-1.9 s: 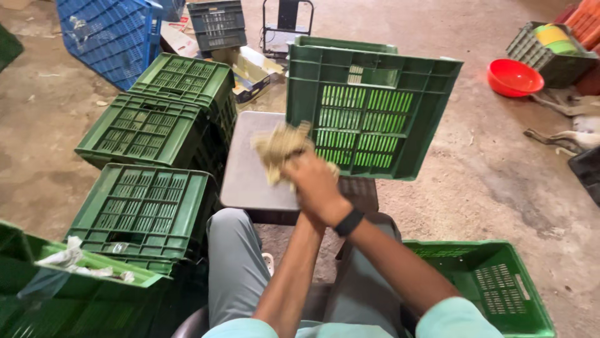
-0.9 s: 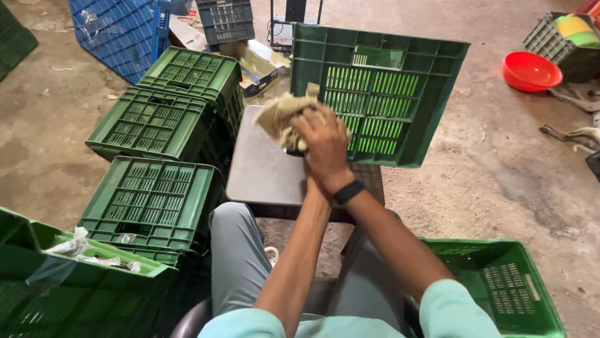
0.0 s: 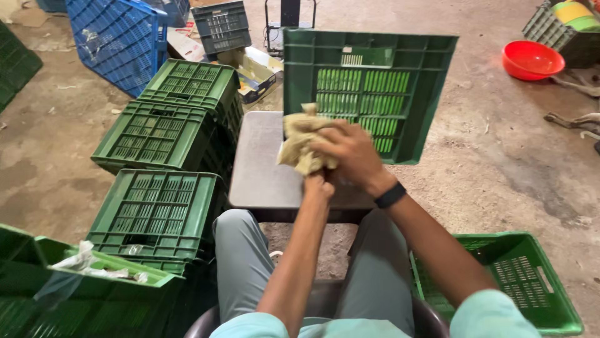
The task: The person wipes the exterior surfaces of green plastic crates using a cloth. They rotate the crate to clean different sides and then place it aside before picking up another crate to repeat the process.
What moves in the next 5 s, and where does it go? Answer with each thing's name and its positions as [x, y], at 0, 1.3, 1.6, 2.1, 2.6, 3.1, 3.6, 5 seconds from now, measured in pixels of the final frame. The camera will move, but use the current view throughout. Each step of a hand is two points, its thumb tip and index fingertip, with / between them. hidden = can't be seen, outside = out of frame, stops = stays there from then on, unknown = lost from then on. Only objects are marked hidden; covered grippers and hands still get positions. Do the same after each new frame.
beige cloth: [306, 141] [426, 71] [428, 78] [315, 79] [434, 103] [391, 166] [397, 162] [446, 100]
dark green plastic crate: [364, 96] [348, 109] [352, 110] [355, 113] [342, 116] [334, 113] [337, 114] [343, 114]
left hand: [315, 146]/[323, 137] [330, 174]/[330, 172] [331, 176]/[331, 173] [324, 176]/[325, 172] [321, 183]/[321, 181] [311, 182]/[312, 181] [313, 185]/[316, 183] [324, 184]/[324, 180]
right hand: [327, 155]/[316, 145] [415, 104]/[423, 89] [402, 113]/[415, 82] [323, 117]/[320, 104] [406, 127]/[429, 112] [375, 172]/[392, 158] [376, 167]/[395, 155] [425, 119]/[453, 99]

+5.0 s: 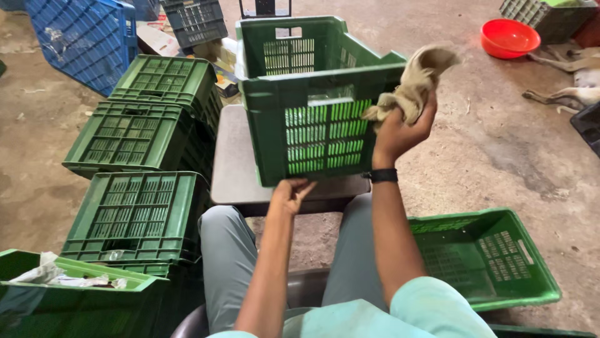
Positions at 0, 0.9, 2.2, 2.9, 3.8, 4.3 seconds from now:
beige cloth: [415, 84] [343, 81] [297, 128] [285, 99] [289, 91] [273, 106]
dark green plastic crate: [319, 103] [315, 98] [313, 76] [313, 76] [318, 82] [317, 85]
left hand: [304, 176]/[304, 172] [294, 168]/[292, 165] [281, 134]/[286, 129] [287, 138]/[288, 131] [288, 148]/[289, 147] [289, 152]/[291, 149]
right hand: [396, 105]/[422, 84] [340, 94]/[351, 78] [304, 144]/[299, 134] [305, 140]/[290, 121] [297, 123]/[290, 108] [287, 121]/[282, 103]

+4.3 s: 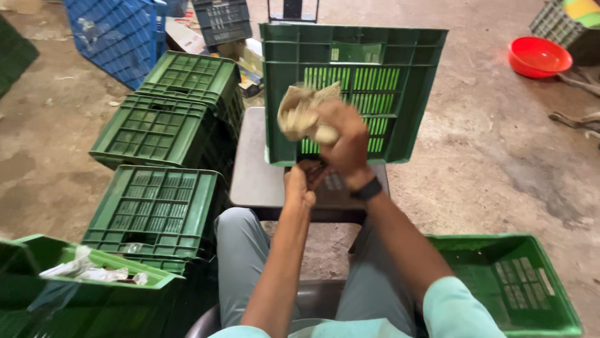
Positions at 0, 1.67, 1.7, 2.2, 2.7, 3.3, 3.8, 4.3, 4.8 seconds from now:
beige cloth: [307, 113] [284, 111] [284, 116] [283, 132] [293, 78] [430, 69] [380, 70] [414, 120] [415, 101]
dark green plastic crate: [347, 94] [354, 94] [355, 92] [356, 94] [345, 103] [323, 108] stops
left hand: [312, 158]/[314, 156] [298, 153]/[294, 142] [299, 152]/[294, 140] [311, 158]/[308, 149] [314, 176]/[314, 173] [299, 180]/[301, 178] [304, 183]/[305, 181] [301, 183]/[302, 182] [305, 176]/[305, 176]
right hand: [318, 129]/[316, 111] [284, 134]/[265, 123] [284, 142]/[266, 131] [290, 138]/[278, 132] [303, 91]/[300, 73] [418, 84]/[443, 62] [374, 84]/[387, 67] [396, 142]/[409, 127] [398, 119]/[411, 104]

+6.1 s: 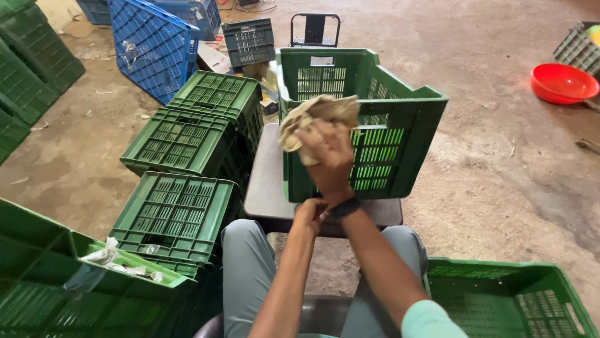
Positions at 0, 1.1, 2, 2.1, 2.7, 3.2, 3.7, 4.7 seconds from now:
beige cloth: [315, 120] [323, 159] [324, 143] [320, 180] [402, 100] [377, 168] [421, 125] [378, 112]
dark green plastic crate: [354, 126] [354, 123] [351, 118] [353, 116] [343, 121] [356, 123] [351, 124] [356, 114]
left hand: [327, 195]/[328, 193] [319, 187]/[318, 181] [323, 175]/[320, 175] [321, 170]/[320, 169] [323, 185]/[320, 185] [329, 186]/[327, 186] [328, 191]/[325, 191] [336, 177]/[335, 176]
right hand: [307, 142]/[305, 128] [321, 190]/[313, 178] [329, 163]/[320, 145] [318, 189]/[310, 173] [398, 111]/[430, 82] [375, 189]/[381, 170] [414, 135]/[442, 124] [367, 125]/[379, 112]

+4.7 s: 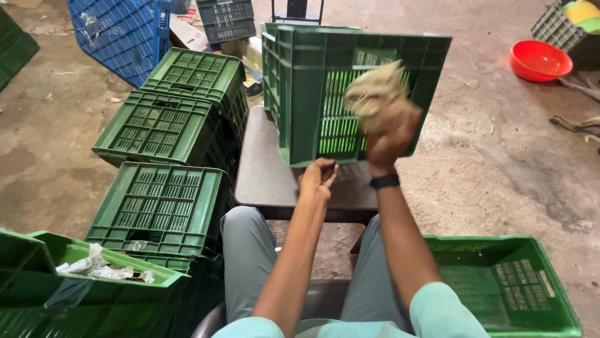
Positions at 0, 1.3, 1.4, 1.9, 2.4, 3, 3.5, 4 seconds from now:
beige cloth: [377, 92] [410, 137] [397, 163] [467, 171] [386, 130] outside hidden hidden
dark green plastic crate: [349, 94] [341, 106] [340, 106] [338, 112] [354, 129] [512, 255] [564, 329] [537, 281]
left hand: [329, 161]/[327, 160] [319, 178]/[314, 177] [316, 177]/[312, 176] [317, 192]/[315, 187] [335, 216]/[329, 203] [430, 250]/[434, 244] [441, 249]/[447, 251] [183, 244]/[167, 221]
right hand: [366, 107]/[378, 93] [398, 147]/[407, 132] [385, 171]/[393, 159] [469, 171]/[487, 161] [379, 155]/[391, 116] [588, 247]/outside [493, 335]/[514, 336] [458, 267]/[474, 264]

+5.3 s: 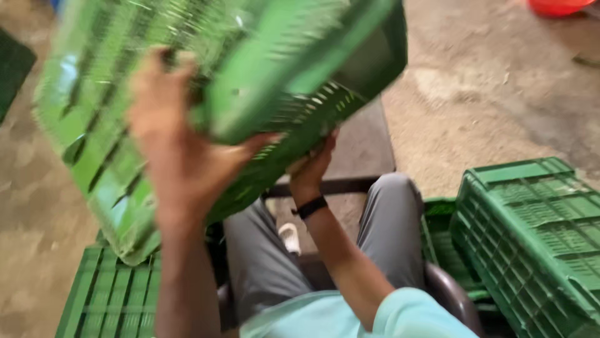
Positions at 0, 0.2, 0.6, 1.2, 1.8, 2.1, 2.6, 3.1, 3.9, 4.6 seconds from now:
beige cloth: hidden [319, 173] [330, 194] [439, 74] [411, 61] [389, 62] [400, 66] [296, 83] [260, 96] [297, 89]
bright green plastic crate: [220, 103] [287, 90] [311, 100] [310, 98] [308, 96] [305, 101] [305, 104] [312, 104] [313, 102] [308, 105]
left hand: [271, 141]/[192, 69] [342, 126]/[324, 57] [347, 133]/[344, 81] [274, 74]/[246, 54] [232, 102]/[202, 108] [233, 83]/[197, 79] [250, 80]/[205, 72] [233, 69]/[207, 76] [232, 76]/[213, 76] [233, 71]/[207, 64]
right hand: [335, 136]/[321, 121] [351, 147]/[334, 140] [347, 171]/[343, 186] [443, 91]/[444, 79] [401, 83]/[410, 71] [371, 89]/[377, 76] [389, 85]/[396, 75] [308, 116]/[301, 97] [261, 122]/[262, 86] [296, 111]/[301, 89]

